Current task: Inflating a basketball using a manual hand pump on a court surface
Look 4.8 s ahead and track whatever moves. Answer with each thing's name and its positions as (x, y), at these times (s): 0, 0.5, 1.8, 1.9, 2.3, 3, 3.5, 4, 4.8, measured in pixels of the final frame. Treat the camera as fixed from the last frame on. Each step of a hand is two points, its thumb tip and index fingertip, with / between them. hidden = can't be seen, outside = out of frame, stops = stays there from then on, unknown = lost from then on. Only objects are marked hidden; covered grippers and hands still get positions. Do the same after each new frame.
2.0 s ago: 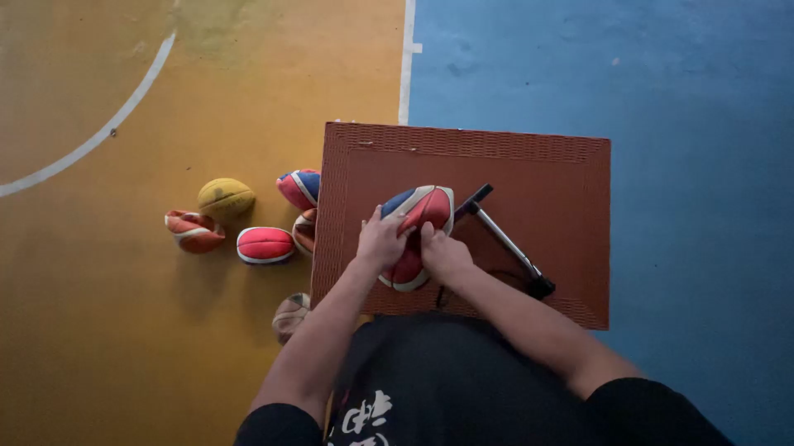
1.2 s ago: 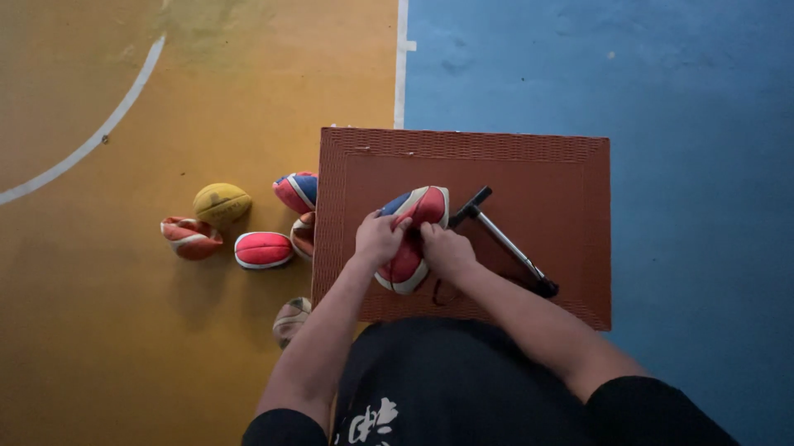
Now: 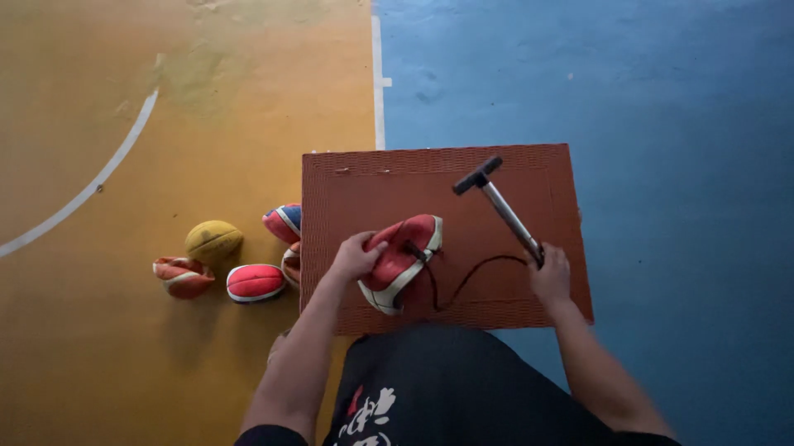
red, white and blue basketball: (399, 260) (390, 245) stops
silver and black hand pump: (511, 219) (454, 232) (412, 229) (407, 227) (427, 226) (435, 229) (399, 230) (427, 231) (429, 231)
left hand: (387, 247)/(378, 236) (388, 217)/(387, 207) (292, 196)/(295, 215) (291, 194)/(294, 211) (353, 203)/(342, 212) (384, 209)/(375, 215) (284, 198)/(281, 209) (355, 207)/(344, 212) (370, 214)/(358, 219)
right hand: (525, 252)/(541, 248) (497, 256)/(494, 232) (532, 211)/(520, 213) (530, 210)/(513, 210) (514, 205)/(503, 208) (502, 206)/(493, 206) (513, 215)/(504, 213) (509, 212)/(498, 214) (499, 213)/(489, 215)

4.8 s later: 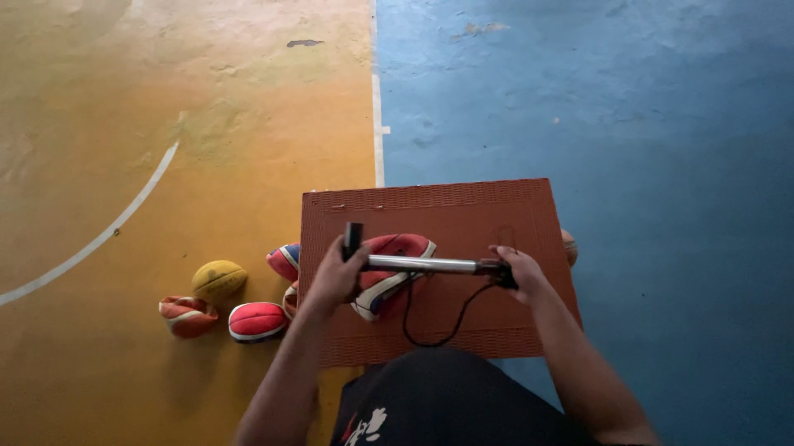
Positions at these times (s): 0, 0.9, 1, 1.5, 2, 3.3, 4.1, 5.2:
silver and black hand pump: (432, 265) (428, 265) (433, 265) (446, 265) (469, 256) (440, 271) (439, 267) (484, 258)
left hand: (374, 249)/(363, 254) (363, 242)/(349, 250) (376, 242)/(364, 248) (384, 258)/(378, 256) (356, 263)/(354, 273) (350, 263)/(348, 274) (352, 247)/(343, 258) (395, 308)/(360, 249)
right hand: (501, 247)/(492, 249) (502, 247)/(495, 252) (502, 246)/(494, 252) (502, 224)/(505, 225) (578, 198)/(574, 193) (531, 235)/(529, 231) (527, 238)/(523, 238) (535, 255)/(528, 249)

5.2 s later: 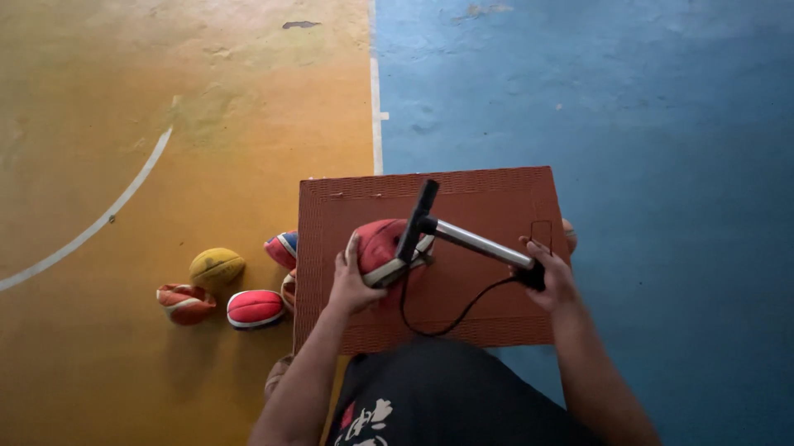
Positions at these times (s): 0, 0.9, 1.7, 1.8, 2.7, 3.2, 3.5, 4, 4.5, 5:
red, white and blue basketball: (390, 256) (415, 238) (431, 239) (433, 243) (425, 221) (412, 218) (412, 228) (420, 242) (403, 231) (406, 243)
silver and black hand pump: (478, 244) (495, 249) (474, 262) (472, 267) (482, 283) (473, 283) (471, 283) (467, 288) (478, 295) (474, 269)
left hand: (389, 294)/(355, 235) (372, 250)/(370, 210) (390, 253)/(382, 223) (393, 254)/(385, 225) (402, 251)/(384, 215) (408, 236)/(367, 224) (408, 260)/(368, 218) (416, 266)/(413, 227) (414, 241)/(399, 227) (419, 278)/(407, 230)
right hand: (528, 241)/(522, 235) (547, 254)/(541, 247) (526, 263)/(524, 258) (525, 267)/(524, 262) (537, 271)/(535, 261) (527, 272)/(527, 267) (524, 271)/(524, 266) (518, 276)/(519, 267) (531, 287)/(527, 276) (526, 262)/(528, 258)

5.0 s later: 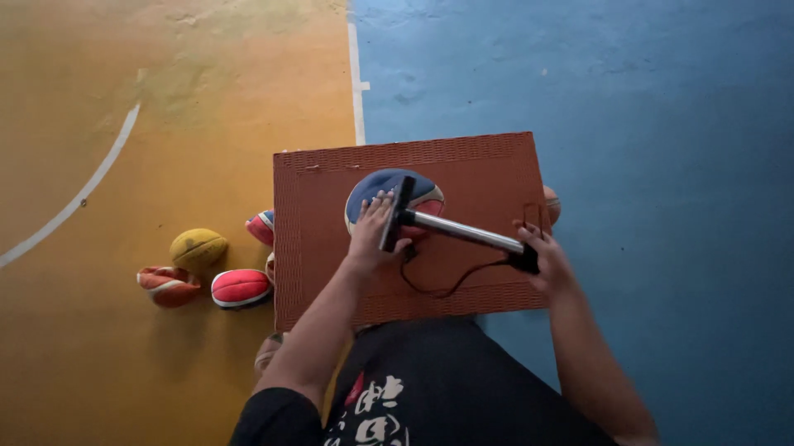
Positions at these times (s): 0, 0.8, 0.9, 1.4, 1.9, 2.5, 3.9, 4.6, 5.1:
silver and black hand pump: (465, 233) (412, 237) (403, 237) (404, 231) (413, 232) (416, 232) (409, 231) (408, 230) (416, 229)
left hand: (409, 246)/(395, 199) (336, 220)/(336, 234) (324, 217)/(324, 229) (293, 220)/(293, 233) (335, 220)/(331, 230) (336, 216)/(334, 228) (320, 212)/(318, 225) (326, 212)/(322, 224) (355, 209)/(351, 219)
right hand: (517, 222)/(517, 220) (472, 208)/(464, 212) (461, 210)/(452, 211) (503, 198)/(500, 200) (484, 202)/(478, 205) (487, 201)/(489, 205) (494, 204)/(491, 205) (482, 202)/(481, 202) (475, 202)/(467, 203)

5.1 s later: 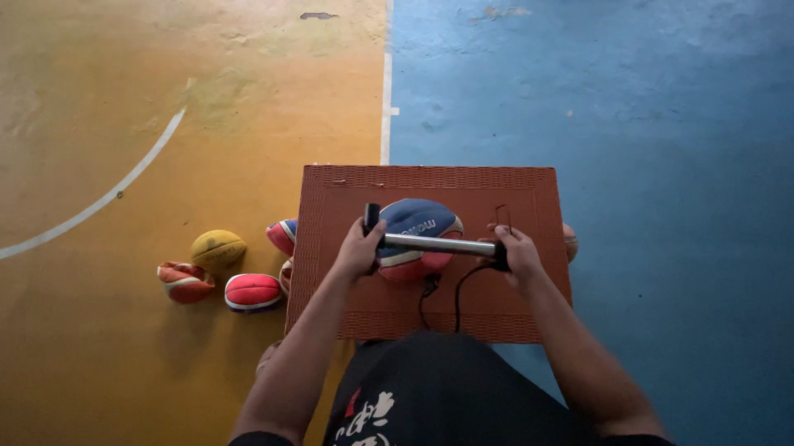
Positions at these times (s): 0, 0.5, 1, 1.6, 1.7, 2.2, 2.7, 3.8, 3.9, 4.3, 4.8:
silver and black hand pump: (438, 245) (418, 247) (437, 250) (433, 245) (427, 243) (414, 240) (433, 248) (419, 247) (424, 248) (437, 249) (417, 249)
left hand: (381, 219)/(376, 228) (305, 223)/(301, 237) (373, 229)/(360, 240) (372, 222)/(363, 230) (354, 217)/(345, 225) (309, 208)/(303, 218) (374, 223)/(367, 230) (338, 215)/(330, 224) (348, 218)/(340, 225) (392, 224)/(383, 232) (333, 221)/(325, 233)
right hand: (499, 224)/(491, 225) (526, 227)/(525, 226) (515, 224)/(506, 227) (500, 224)/(494, 225) (509, 225)/(505, 226) (524, 229)/(514, 229) (498, 226)/(488, 233) (504, 233)/(496, 240) (502, 232)/(495, 240) (487, 228)/(480, 237) (509, 231)/(505, 233)

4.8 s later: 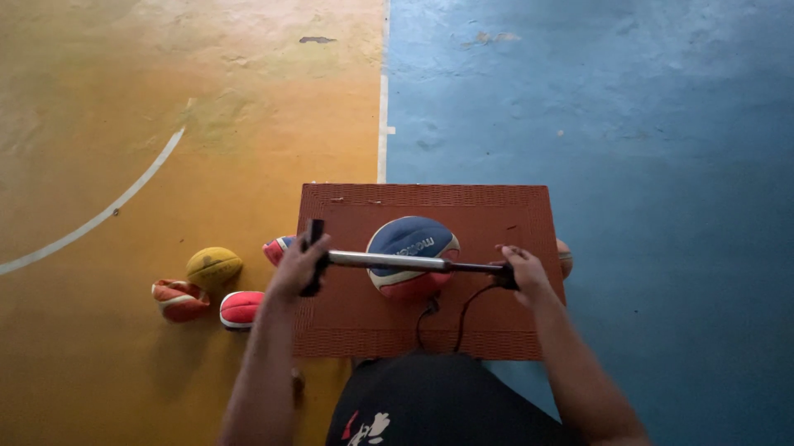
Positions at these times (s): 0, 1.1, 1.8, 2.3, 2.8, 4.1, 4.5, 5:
silver and black hand pump: (413, 264) (431, 266) (403, 258) (425, 258) (431, 261) (416, 277) (434, 286) (431, 277)
left hand: (330, 237)/(322, 250) (384, 248)/(375, 256) (298, 226)/(295, 236) (367, 238)/(348, 235) (378, 234)/(372, 241) (349, 248)/(340, 262) (383, 267)/(376, 274) (364, 253)/(359, 259)
right hand: (503, 245)/(500, 248) (480, 242)/(474, 246) (508, 239)/(507, 240) (491, 241)/(487, 241) (487, 243)/(483, 246) (495, 254)/(484, 255) (493, 275)/(486, 259) (501, 261)/(506, 253)

